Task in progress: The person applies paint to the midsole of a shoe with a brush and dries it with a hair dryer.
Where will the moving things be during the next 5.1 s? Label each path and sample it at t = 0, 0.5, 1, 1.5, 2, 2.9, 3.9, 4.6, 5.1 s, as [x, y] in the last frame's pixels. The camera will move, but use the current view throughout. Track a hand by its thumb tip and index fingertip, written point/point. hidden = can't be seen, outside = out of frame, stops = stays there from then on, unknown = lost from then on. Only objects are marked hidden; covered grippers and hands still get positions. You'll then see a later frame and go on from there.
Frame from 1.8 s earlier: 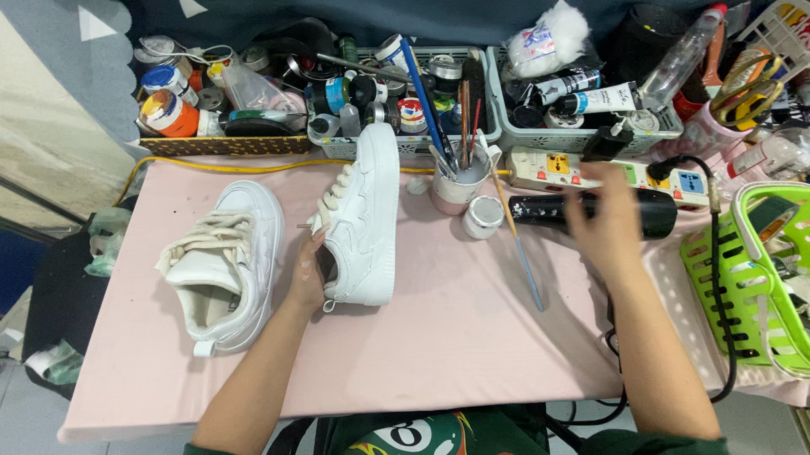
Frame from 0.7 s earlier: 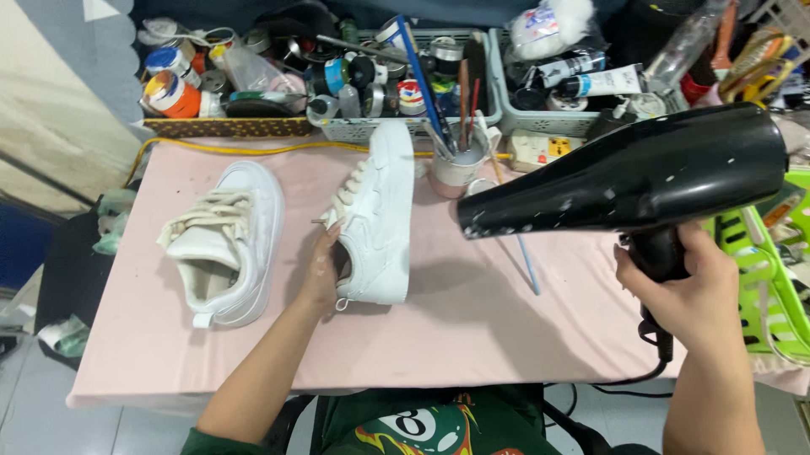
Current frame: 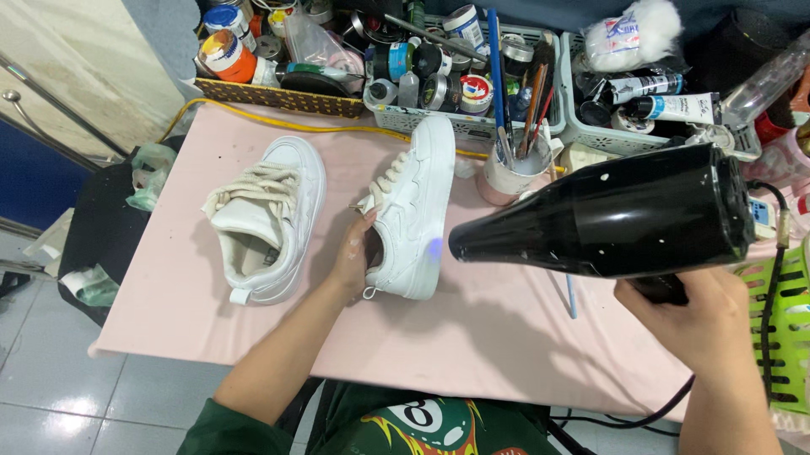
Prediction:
white sneaker: [414, 211] [409, 190] [405, 190] [395, 185] stops
black hair dryer: [626, 217] [644, 209] [616, 205] [608, 264] [611, 312] [599, 299] [601, 311] [564, 326] [575, 326]
left hand: [371, 213]/[397, 203] [364, 195]/[392, 179] [360, 200]/[390, 186] [353, 196]/[383, 179] [345, 195]/[375, 177] [356, 199]/[381, 186] [356, 202]/[382, 188] [357, 203]/[380, 188] [344, 201]/[373, 181]
right hand: [624, 278]/[644, 259] [635, 258]/[669, 226] [615, 256]/[644, 213] [633, 259]/[652, 224] [661, 267]/[676, 239] [689, 261]/[672, 256] [650, 273]/[654, 264] [596, 295]/[598, 273] [610, 299]/[617, 281]

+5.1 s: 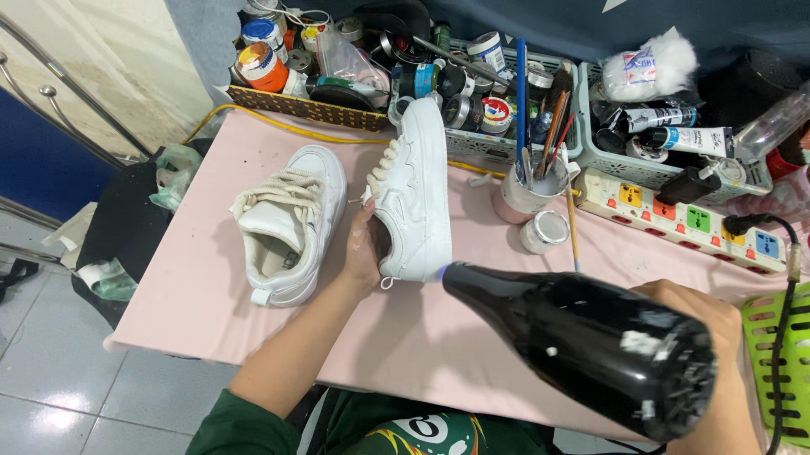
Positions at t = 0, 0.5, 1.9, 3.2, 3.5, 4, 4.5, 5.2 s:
white sneaker: [414, 195] [412, 195] [417, 202] [445, 203] [451, 195] [451, 187] [455, 190] [448, 197]
black hair dryer: [592, 341] [605, 366] [615, 387] [627, 420] [629, 415] [622, 412] [629, 403] [631, 392]
left hand: [369, 204]/[396, 187] [366, 200]/[396, 186] [367, 200]/[404, 186] [391, 203]/[426, 184] [407, 210]/[433, 187] [421, 220]/[433, 197] [420, 230]/[433, 211] [411, 227]/[424, 212]
right hand: [627, 317]/[636, 300] [619, 351]/[623, 311] [622, 356]/[641, 328] [654, 367]/[692, 381] [654, 361]/[688, 368] [637, 361]/[670, 361] [638, 354]/[662, 355] [633, 353]/[655, 340]

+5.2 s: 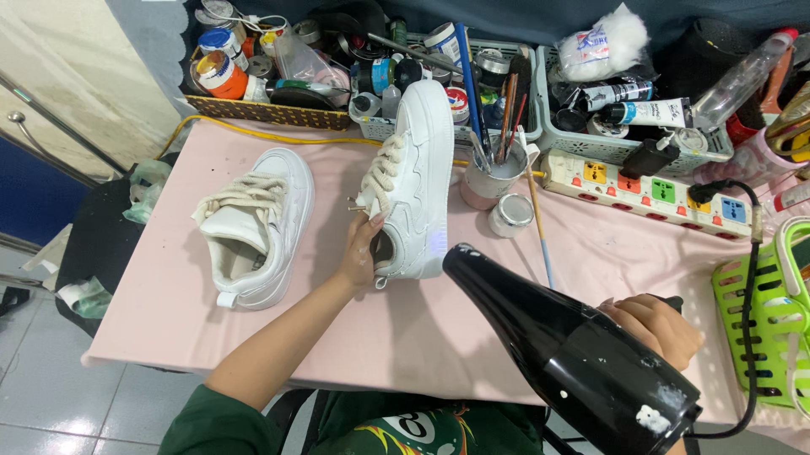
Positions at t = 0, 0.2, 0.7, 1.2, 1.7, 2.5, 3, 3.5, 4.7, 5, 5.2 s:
white sneaker: [413, 185] [411, 189] [412, 193] [405, 192] [410, 192] [392, 188] [409, 193] [407, 191] [384, 188] [402, 193] [407, 196]
left hand: [377, 217]/[392, 202] [374, 221]/[388, 208] [371, 218]/[388, 204] [365, 215]/[386, 200] [366, 214]/[389, 200] [348, 206]/[374, 192] [366, 226]/[383, 210] [363, 225]/[381, 209] [335, 203]/[373, 188] [360, 219]/[382, 203] [364, 222]/[386, 204]
right hand: [589, 321]/[609, 305] [584, 324]/[602, 308] [577, 321]/[591, 309] [576, 319]/[592, 303] [591, 310]/[604, 302] [599, 330]/[606, 307] [600, 320]/[609, 297] [593, 319]/[602, 294] [580, 325]/[602, 309] [601, 321]/[612, 302] [597, 322]/[610, 300]

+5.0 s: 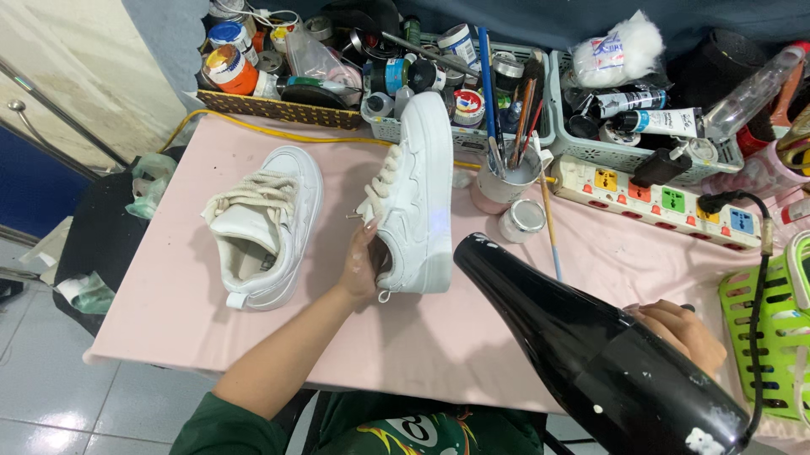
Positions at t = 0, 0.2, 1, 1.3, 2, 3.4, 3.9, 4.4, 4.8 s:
white sneaker: [415, 197] [419, 200] [422, 201] [413, 200] [398, 197] [401, 197] [419, 200] [404, 199] [403, 194]
black hair dryer: [607, 364] [609, 367] [640, 344] [626, 355] [603, 380] [598, 383] [618, 366] [597, 386] [596, 382]
left hand: [373, 222]/[394, 206] [376, 225]/[398, 208] [377, 228]/[397, 210] [370, 219]/[397, 206] [345, 208]/[380, 189] [351, 212]/[385, 194] [376, 230]/[393, 210] [354, 214]/[388, 194] [358, 215]/[388, 200]
right hand: [617, 332]/[630, 314] [614, 334]/[629, 312] [632, 319]/[645, 310] [627, 327]/[643, 311] [600, 345]/[614, 323] [599, 346]/[612, 326] [630, 330]/[636, 329] [596, 346]/[614, 327] [597, 342]/[611, 323]

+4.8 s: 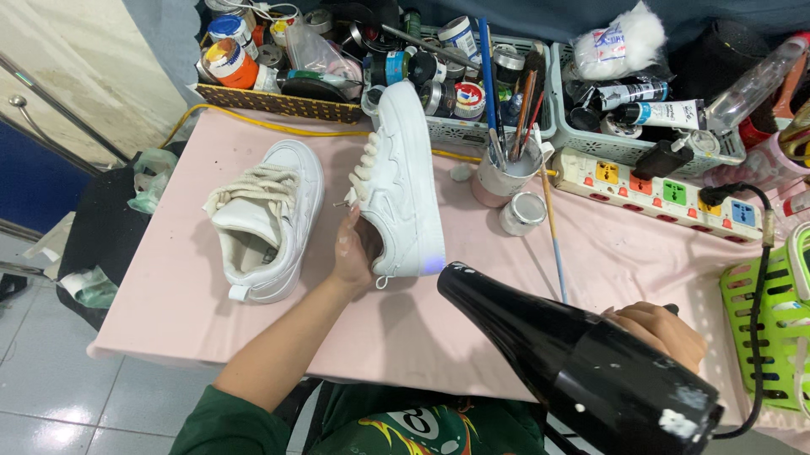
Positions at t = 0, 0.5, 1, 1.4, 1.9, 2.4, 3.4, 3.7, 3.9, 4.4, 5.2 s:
white sneaker: [400, 186] [414, 191] [399, 187] [410, 189] [398, 192] [409, 188] [415, 198] stops
black hair dryer: [592, 368] [618, 356] [588, 366] [616, 351] [587, 370] [603, 356] [706, 220] [671, 225] [659, 228] stops
long paintbrush with blue-tipped wooden handle: [552, 222] [552, 222] [552, 222] [552, 222] [552, 222] [552, 222] [552, 222] [552, 222] [552, 222] [552, 222] [643, 221]
left hand: [354, 207]/[385, 191] [370, 223]/[388, 199] [354, 208]/[382, 189] [365, 218]/[387, 203] [348, 201]/[379, 182] [367, 219]/[383, 202] [368, 224]/[384, 209] [375, 221]/[396, 206] [375, 220]/[394, 204] [374, 220]/[394, 207] [368, 222]/[388, 211]
right hand: [593, 328]/[607, 309] [626, 316]/[632, 311] [584, 327]/[601, 315] [628, 310]/[632, 311] [586, 332]/[605, 316] [606, 325]/[615, 310] [680, 276]/[704, 273] [650, 269]/[674, 265] [643, 268]/[684, 267] [572, 212]/[588, 203] [644, 189]/[638, 170]

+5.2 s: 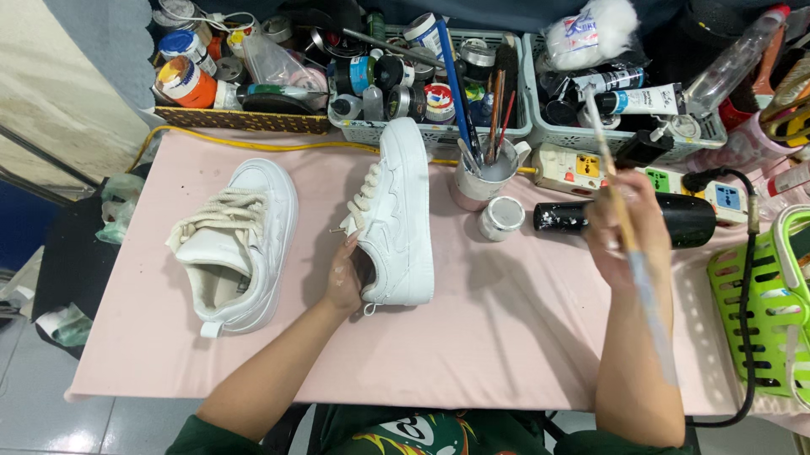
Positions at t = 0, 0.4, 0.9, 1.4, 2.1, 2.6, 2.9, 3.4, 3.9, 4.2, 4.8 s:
long paintbrush with blue-tipped wooden handle: [629, 235] [666, 209] [594, 233] [580, 223] [643, 199] [614, 241] [605, 242] [561, 323] [550, 334] [545, 348] [535, 331]
right hand: [629, 196]/[622, 177] [624, 199]/[602, 204] [539, 216]/[535, 220] [534, 210]/[533, 215] [600, 190]/[584, 203] [593, 222]/[571, 229] [547, 227]/[551, 233] [483, 279]/[497, 273] [479, 285]/[492, 284] [459, 320]/[471, 313] [472, 290]/[491, 286]

